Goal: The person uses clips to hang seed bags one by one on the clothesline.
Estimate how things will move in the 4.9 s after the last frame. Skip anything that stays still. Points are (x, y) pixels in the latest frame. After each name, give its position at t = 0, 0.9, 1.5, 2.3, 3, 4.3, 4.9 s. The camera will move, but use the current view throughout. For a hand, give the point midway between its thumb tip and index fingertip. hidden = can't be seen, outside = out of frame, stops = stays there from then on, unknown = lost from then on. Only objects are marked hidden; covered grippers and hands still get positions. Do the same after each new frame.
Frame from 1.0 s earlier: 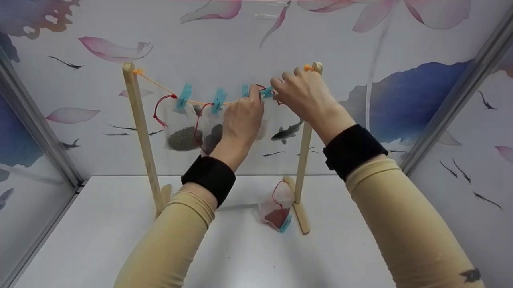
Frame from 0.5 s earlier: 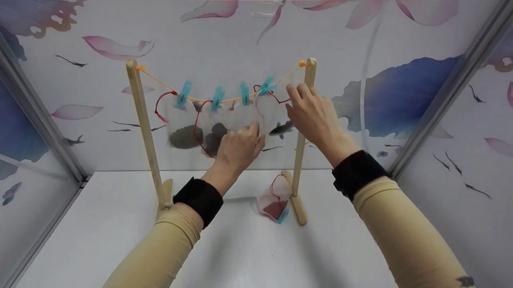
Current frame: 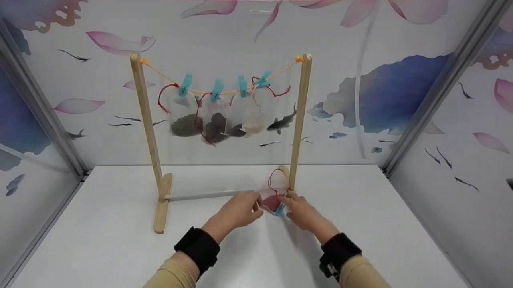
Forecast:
blue clothespin: (280, 210) (269, 233) (267, 218) (268, 221) (269, 219) (288, 206) (289, 208)
left hand: (266, 209) (273, 233) (272, 221) (273, 221) (272, 217) (268, 189) (265, 189)
right hand: (287, 206) (279, 232) (274, 224) (277, 229) (279, 225) (295, 216) (296, 217)

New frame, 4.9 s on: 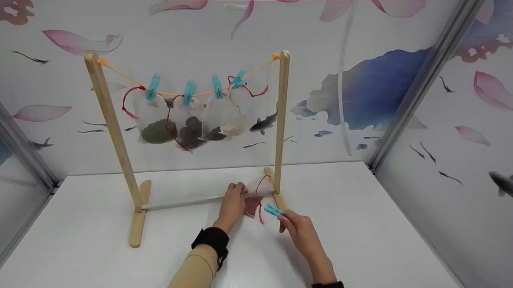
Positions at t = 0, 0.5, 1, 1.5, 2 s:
mesh bag of red seeds: (255, 197) (249, 183) (263, 138) (258, 103) (260, 103)
blue clothespin: (274, 211) (281, 192) (279, 97) (261, 69) (256, 74)
left hand: (250, 192) (246, 177) (266, 125) (251, 94) (255, 90)
right hand: (282, 220) (290, 204) (296, 108) (274, 73) (276, 72)

